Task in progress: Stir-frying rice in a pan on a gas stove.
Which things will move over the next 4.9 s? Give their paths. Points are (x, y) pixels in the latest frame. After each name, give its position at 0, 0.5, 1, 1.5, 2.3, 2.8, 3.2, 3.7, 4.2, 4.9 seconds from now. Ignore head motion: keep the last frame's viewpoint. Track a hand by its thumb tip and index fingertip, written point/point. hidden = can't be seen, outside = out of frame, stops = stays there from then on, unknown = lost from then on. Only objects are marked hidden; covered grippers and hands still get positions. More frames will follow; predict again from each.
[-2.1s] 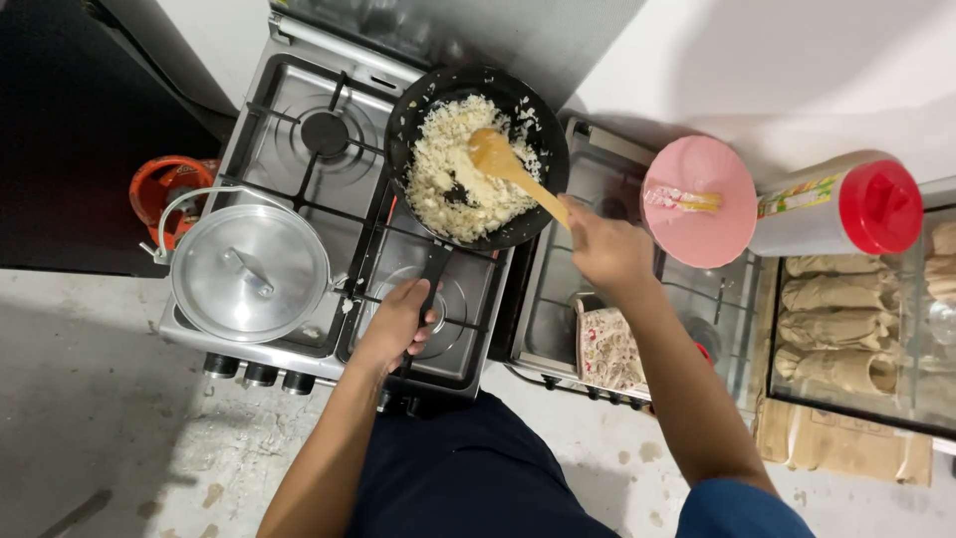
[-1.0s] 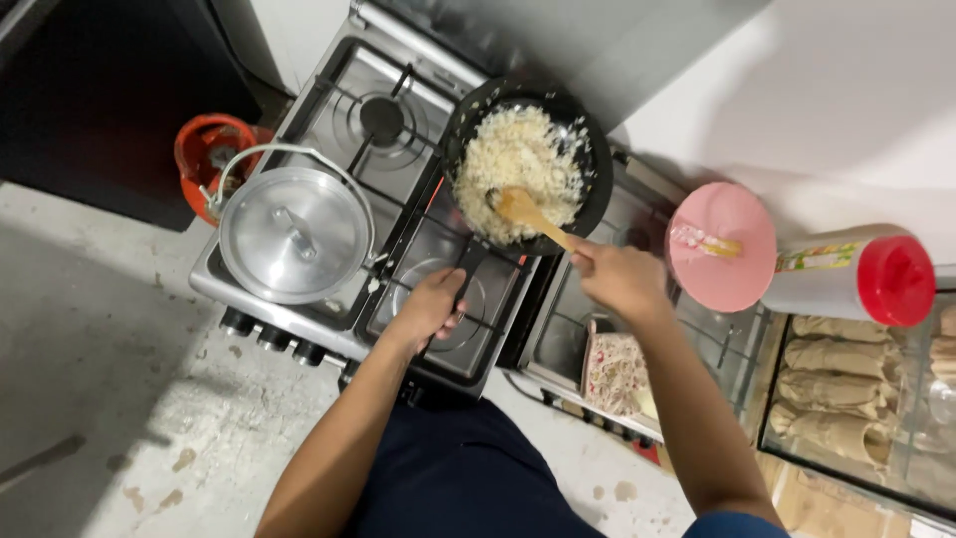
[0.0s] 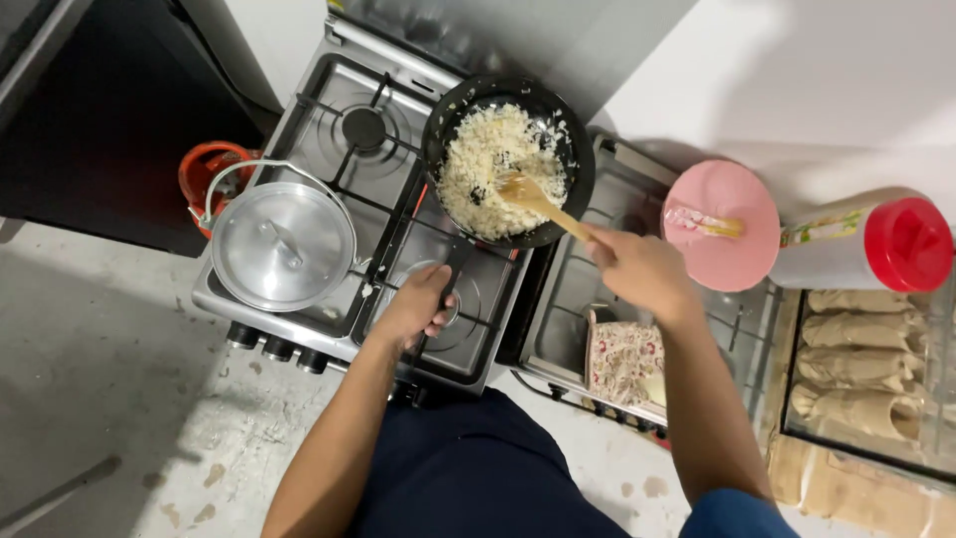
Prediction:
wooden spoon: (547, 208) (513, 212) (564, 206) (535, 187) (547, 138) (544, 202) (558, 188) (585, 179) (539, 220) (504, 240)
left hand: (446, 265)/(457, 269) (450, 271)/(462, 276) (450, 273)/(465, 280) (444, 272)/(458, 282) (437, 270)/(451, 278) (444, 282)/(456, 290) (439, 278)/(447, 283) (440, 276)/(448, 281) (440, 280)/(454, 290) (438, 280)/(447, 286)
right hand: (596, 252)/(578, 231) (562, 237)/(550, 236) (614, 238)/(599, 229) (576, 228)/(567, 216) (603, 185)/(587, 158) (603, 242)/(574, 213) (597, 241)/(580, 198) (620, 222)/(608, 200) (581, 259)/(577, 240) (585, 292)/(542, 247)

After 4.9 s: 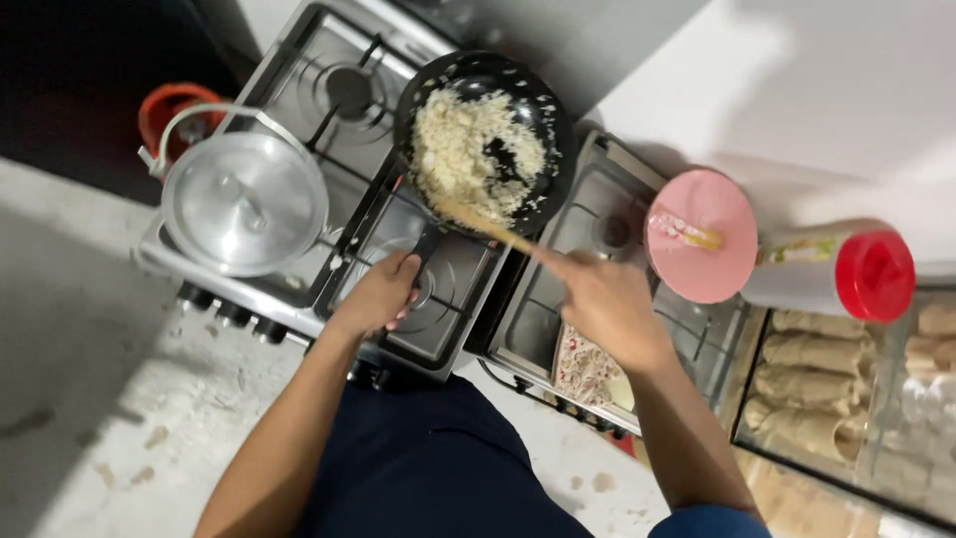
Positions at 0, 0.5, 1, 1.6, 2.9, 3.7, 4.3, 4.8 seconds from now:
wooden spoon: (490, 229) (512, 227) (537, 192) (509, 212) (545, 193) (520, 174) (544, 194) (535, 177)
left hand: (417, 263)/(424, 271) (416, 267)/(426, 281) (418, 267)/(427, 281) (417, 266)/(425, 279) (416, 266)/(424, 281) (413, 253)/(419, 259) (418, 253)/(425, 268) (338, 289)/(331, 299)
right hand: (567, 292)/(528, 240) (574, 262)/(546, 243) (592, 232)/(581, 226) (562, 263)/(546, 241) (587, 251)/(583, 240) (568, 222)/(560, 210) (577, 255)/(580, 230) (523, 196)/(521, 189)

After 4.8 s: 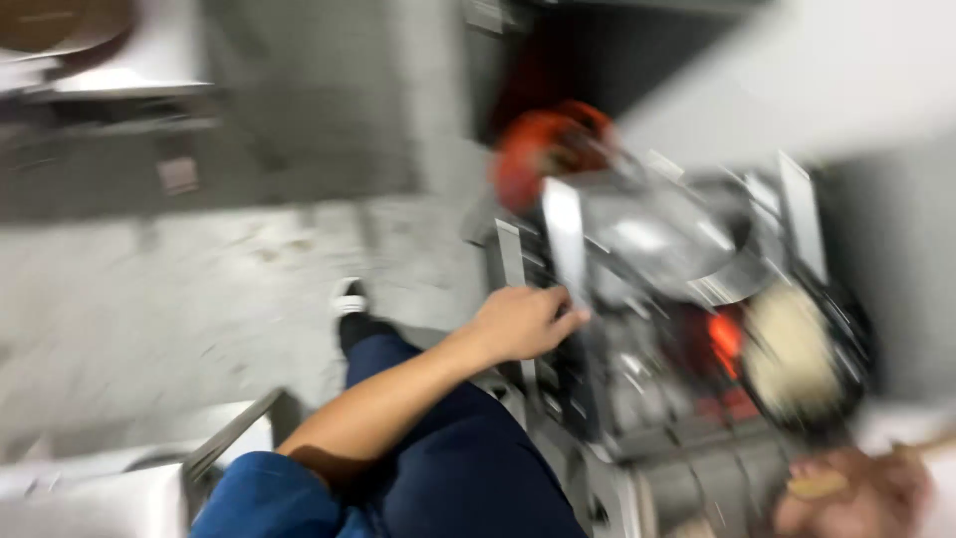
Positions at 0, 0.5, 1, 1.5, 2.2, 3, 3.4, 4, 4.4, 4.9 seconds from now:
black frying pan with rice: (804, 356) (804, 356) (804, 356) (804, 356) (804, 356) (804, 356) (866, 356) outside (904, 344) (888, 382)
wooden spoon: (881, 463) outside outside outside outside outside outside outside outside outside
silver-rimmed frying pan with oil: (57, 27) (57, 27) outside outside outside outside hidden hidden hidden hidden
left hand: (568, 307)/(547, 304) (201, 124)/(179, 151) (206, 134)/(207, 153) (180, 132)/(185, 145) (177, 127)/(181, 141) (90, 99)/(75, 107) (382, 195)/(390, 203) (830, 389)/(791, 403) (887, 406)/(853, 438) (848, 397)/(817, 428)
right hand: (835, 459)/(837, 448) (390, 52)/(384, 29) outside outside outside (347, 18)/outside (926, 317)/(926, 297) outside outside outside

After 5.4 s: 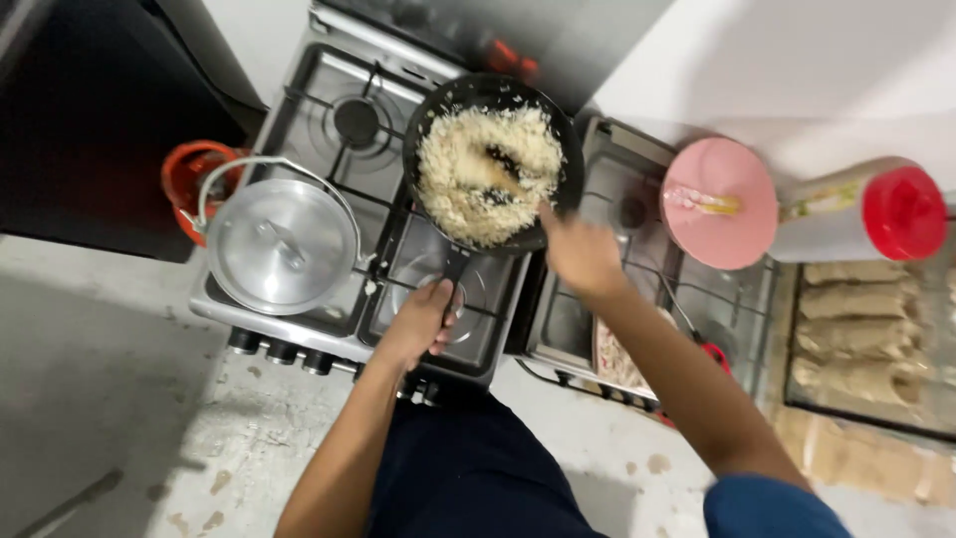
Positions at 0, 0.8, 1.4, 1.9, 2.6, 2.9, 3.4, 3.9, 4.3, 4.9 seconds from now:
black frying pan with rice: (493, 164) (501, 175) (496, 172) (493, 172) (492, 173) (485, 190) (498, 194) (513, 152) (491, 211) (483, 165)
wooden spoon: (515, 187) (567, 144) (507, 235) (521, 202) (533, 222) (574, 203) (616, 188) (631, 184) (629, 212) (575, 195)
left hand: (444, 279)/(458, 300) (444, 285)/(453, 307) (453, 289)/(465, 307) (450, 292)/(464, 311) (449, 283)/(461, 300) (459, 297)/(474, 322) (457, 315)/(465, 351) (472, 274)/(480, 298) (456, 330)/(467, 350) (450, 284)/(457, 303)
right hand: (567, 235)/(558, 225) (615, 196)/(597, 165) (564, 272)/(534, 237) (570, 256)/(552, 222) (582, 277)/(564, 242) (607, 267)/(610, 246) (627, 267)/(635, 236) (633, 267)/(642, 238) (637, 295)/(643, 267) (598, 256)/(594, 223)

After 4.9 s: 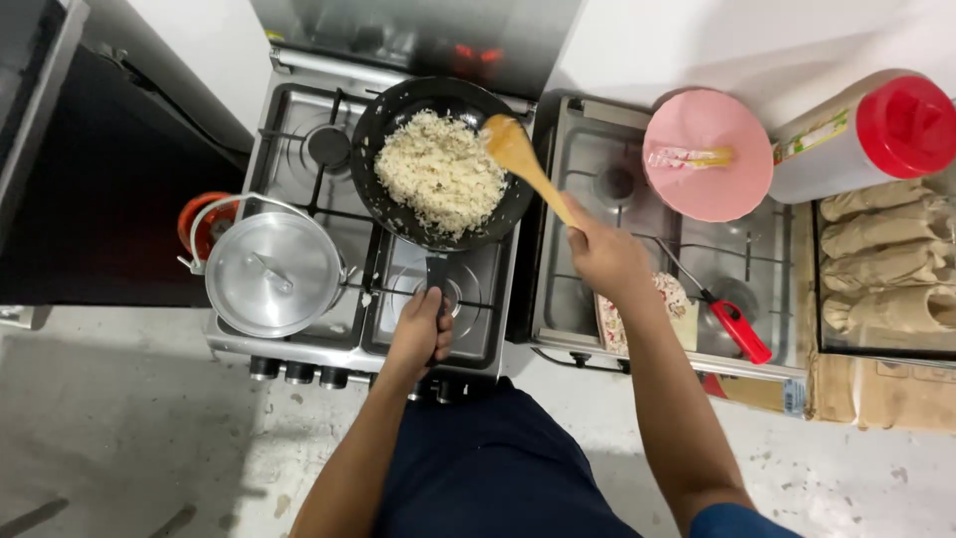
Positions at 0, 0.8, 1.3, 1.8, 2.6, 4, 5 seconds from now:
wooden spoon: (535, 176) (468, 191) (484, 195) (468, 221) (494, 208) (497, 219) (497, 219)
left hand: (433, 284)/(444, 301) (425, 288)/(439, 304) (426, 287)/(439, 305) (424, 285)/(439, 301) (427, 286)/(441, 301) (395, 314)/(443, 310) outside
right hand: (574, 233)/(565, 201) (514, 230)/(504, 211) (527, 240)/(529, 231) (508, 256)/(504, 232) (547, 243)/(532, 224) (614, 381)/(621, 366) outside

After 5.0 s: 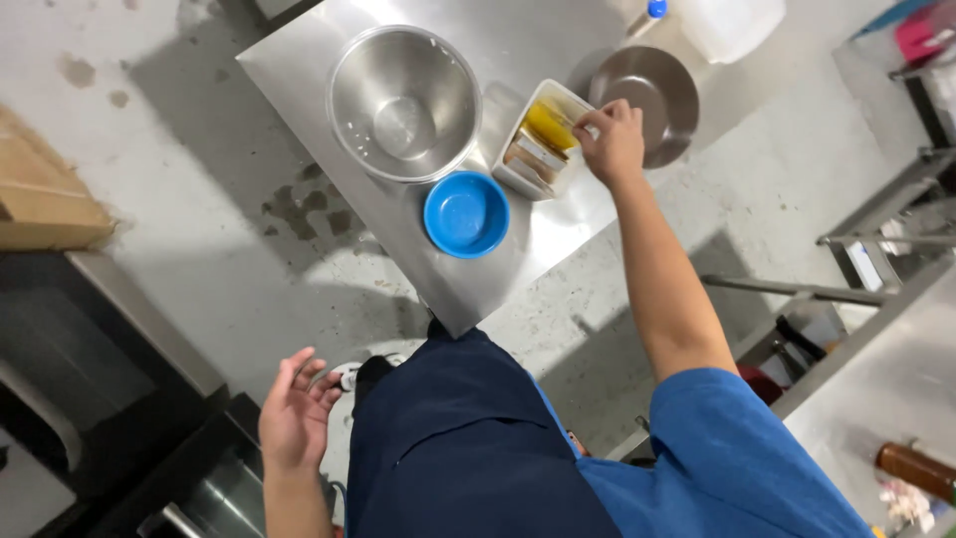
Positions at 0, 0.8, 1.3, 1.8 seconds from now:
yellow seasoning packet: (551, 124) (232, 311) outside outside
left hand: (282, 366)/(307, 351) (231, 386)/(211, 339) outside outside
right hand: (580, 130)/(581, 129) (241, 250)/(242, 238) outside outside

